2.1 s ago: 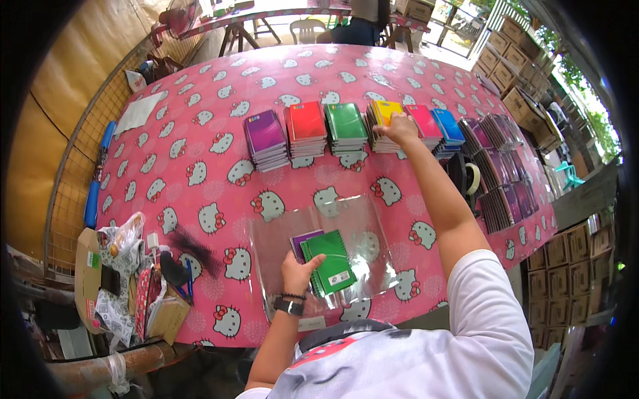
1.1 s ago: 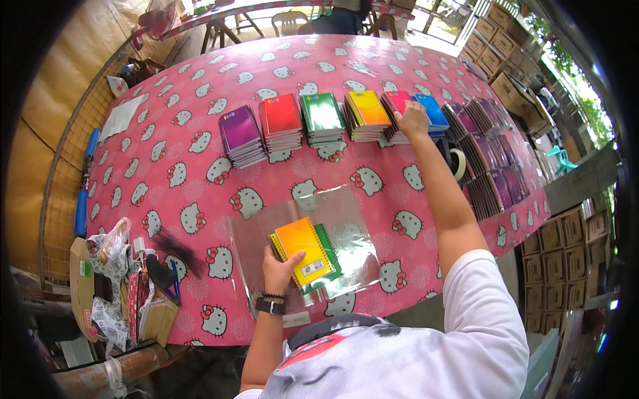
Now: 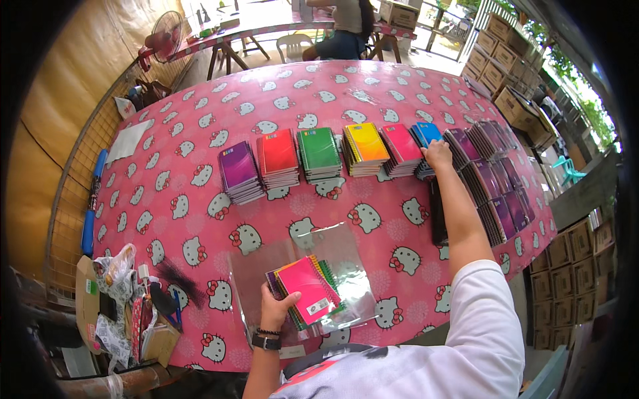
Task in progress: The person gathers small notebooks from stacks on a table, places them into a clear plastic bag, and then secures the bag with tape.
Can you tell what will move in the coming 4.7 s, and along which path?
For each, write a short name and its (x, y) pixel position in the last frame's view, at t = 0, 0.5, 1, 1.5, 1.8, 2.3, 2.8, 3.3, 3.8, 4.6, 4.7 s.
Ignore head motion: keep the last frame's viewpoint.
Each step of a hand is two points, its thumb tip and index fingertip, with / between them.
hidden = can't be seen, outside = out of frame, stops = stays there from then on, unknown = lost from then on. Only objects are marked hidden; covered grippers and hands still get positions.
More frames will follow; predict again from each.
bundle of small spiral notebooks: (304, 293) (306, 289) (316, 290) (306, 302) (305, 294) (296, 278) (296, 278) (300, 276) (304, 274) stops
yellow spiral notebook: (293, 273) (294, 295) hidden hidden hidden hidden hidden hidden hidden hidden hidden
blue spiral notebook: (428, 137) (335, 251) (310, 311) (308, 321) (307, 311) (297, 281) (297, 279) (300, 278) stops
left hand: (299, 291)/(277, 278) (290, 283)/(282, 274) (315, 317)/(291, 273) (311, 318)/(288, 288) (310, 309)/(285, 285) (296, 278)/(276, 276) (281, 281)/(271, 270) (304, 283)/(274, 266) (303, 282)/(278, 264) (302, 285)/(278, 266) (303, 289)/(278, 269)
right hand: (429, 147)/(436, 143) (361, 248)/(360, 230) (326, 315)/(335, 259) (316, 321)/(314, 279) (313, 313)/(312, 276) (343, 255)/(345, 245) (357, 272)/(365, 265) (307, 289)/(314, 286) (376, 265)/(382, 266) (298, 217)/(299, 210) (303, 213)/(304, 202)

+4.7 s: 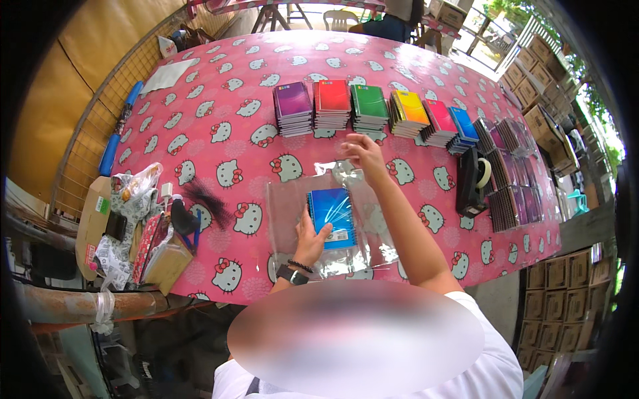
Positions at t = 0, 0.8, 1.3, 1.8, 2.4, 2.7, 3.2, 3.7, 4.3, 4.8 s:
left hand: (329, 226)/(305, 206) (314, 213)/(305, 204) (310, 217)/(310, 209) (287, 220)/(280, 209) (325, 231)/(325, 215) (325, 232)/(326, 216) (322, 227)/(318, 199) (337, 227)/(338, 199) unknown
right hand: (342, 153)/(343, 144) (342, 219)/(350, 196) (344, 223)/(345, 196) (343, 224)/(340, 199) (331, 216)/(335, 213) (332, 206)/(337, 208) (349, 241)/(342, 195) (331, 241)/(339, 181) (482, 192)/(491, 190) (441, 203)/(443, 199)

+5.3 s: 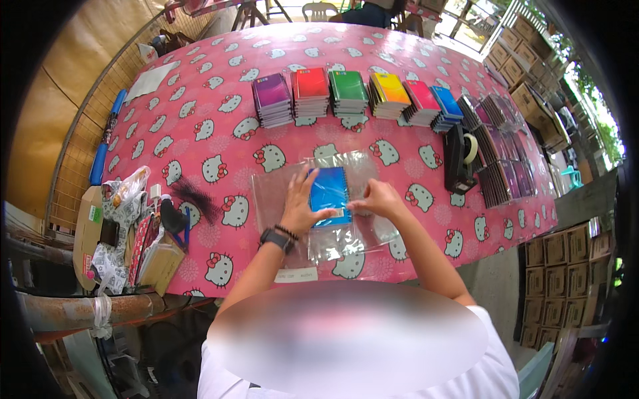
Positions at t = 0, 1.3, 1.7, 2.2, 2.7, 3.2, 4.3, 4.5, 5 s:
bundle of small spiral notebooks: (329, 197) (332, 206) (330, 211) (334, 210) (333, 207) (333, 210) (335, 214) (337, 215) (331, 219)
clear plastic wrapper: (329, 202) (334, 206) (332, 209) (338, 207) (335, 205) (335, 208) (335, 212) (337, 213) (331, 217)
left hand: (334, 213)/(319, 173) (325, 237)/(302, 191) (318, 250)/(334, 215) (318, 247)/(334, 217) (320, 249)/(337, 220) (316, 254)/(340, 221) (323, 202)/(316, 186) (336, 207)/(335, 196) (330, 225)/(328, 208)
right hand: (353, 206)/(366, 191) (360, 232)/(350, 209) (361, 249)/(336, 224) (409, 169)/(407, 167) (472, 174)/(473, 176) (359, 190)/(364, 195) (341, 192)/(338, 191) (348, 211)/(346, 188) (339, 225)/(342, 210)

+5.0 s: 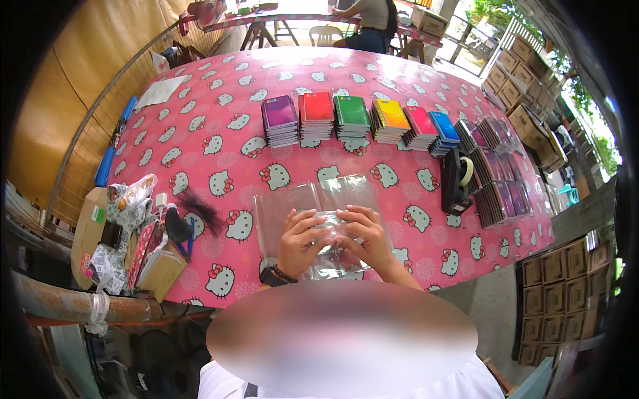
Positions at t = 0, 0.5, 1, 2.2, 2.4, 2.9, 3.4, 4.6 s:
bundle of small spiral notebooks: (330, 234) (334, 229) (335, 230) (332, 231) (333, 229) (354, 223) (345, 234) (348, 229)
clear plastic wrapper: (330, 232) (334, 227) (336, 228) (332, 231) (333, 229) (365, 220) (345, 230) (349, 227)
left hand: (330, 241)/(328, 224) (345, 251)/(336, 220) (351, 260)/(344, 226) (344, 257)/(327, 221) (324, 255)/(301, 213) (346, 251)/(319, 197) (333, 224)/(302, 181) (328, 255)/(326, 226)
right hand: (338, 241)/(341, 227) (334, 209)/(336, 208) (466, 193)/(469, 196) (329, 211)/(335, 210) (360, 209)/(367, 210) (351, 253)/(349, 230) (362, 220)/(362, 208) (383, 244)/(371, 220)

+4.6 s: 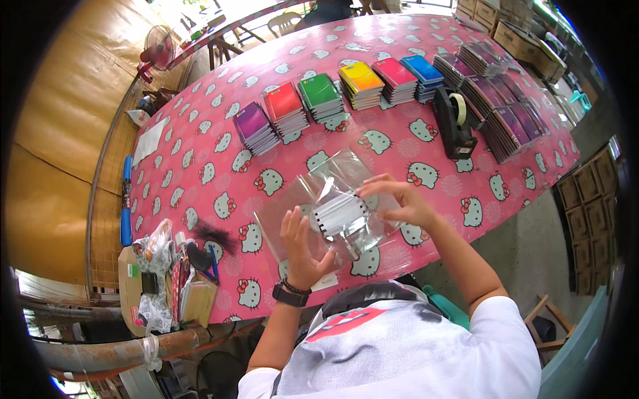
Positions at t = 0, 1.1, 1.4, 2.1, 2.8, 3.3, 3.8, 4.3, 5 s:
left hand: (331, 245)/(317, 219) (339, 250)/(348, 216) (340, 250)/(349, 217) (341, 250)/(349, 216) (340, 248)/(339, 213) (328, 204)/(320, 197) (337, 212)/(333, 200) (339, 214)/(332, 199) (347, 233)/(341, 208)
right hand: (384, 218)/(362, 198) (376, 236)/(346, 224) (472, 126)/(473, 127) (457, 159)/(461, 161) (374, 199)/(377, 180) (356, 195)/(354, 177) (335, 190)/(331, 179) (336, 197)/(334, 192) (361, 233)/(345, 209)

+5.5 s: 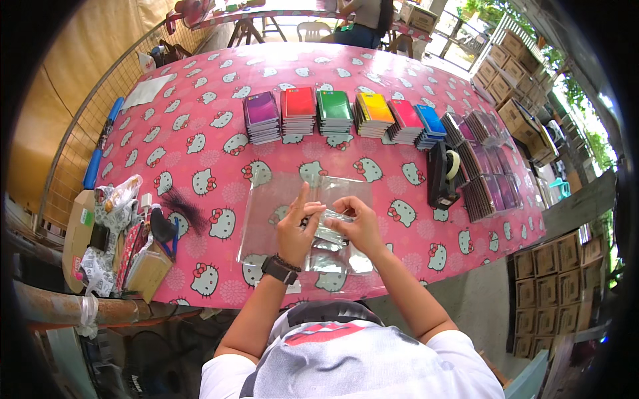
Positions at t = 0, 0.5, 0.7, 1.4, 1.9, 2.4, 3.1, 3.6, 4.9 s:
bundle of small spiral notebooks: (326, 229) (329, 227) (342, 225) (337, 225) (334, 228) (338, 226) (481, 158) (479, 114) (452, 98)
clear plastic wrapper: (326, 227) (329, 227) (343, 223) (337, 225) (334, 228) (338, 226) (481, 158) (479, 114) (452, 98)
left hand: (318, 214)/(318, 200) (332, 256)/(328, 224) (334, 254)/(333, 224) (337, 258)/(334, 223) (339, 253)/(344, 213) (327, 253)/(342, 214) (421, 177)/(392, 147) (323, 251)/(315, 230) (275, 195)/(262, 180)
right hand: (328, 218)/(335, 213) (373, 194)/(370, 187) (458, 186)/(457, 186) (381, 201)/(383, 208) (329, 221)/(338, 211) (321, 215)/(327, 216) (435, 198)/(456, 162) (459, 129)/(466, 117) (264, 131)/(255, 119)

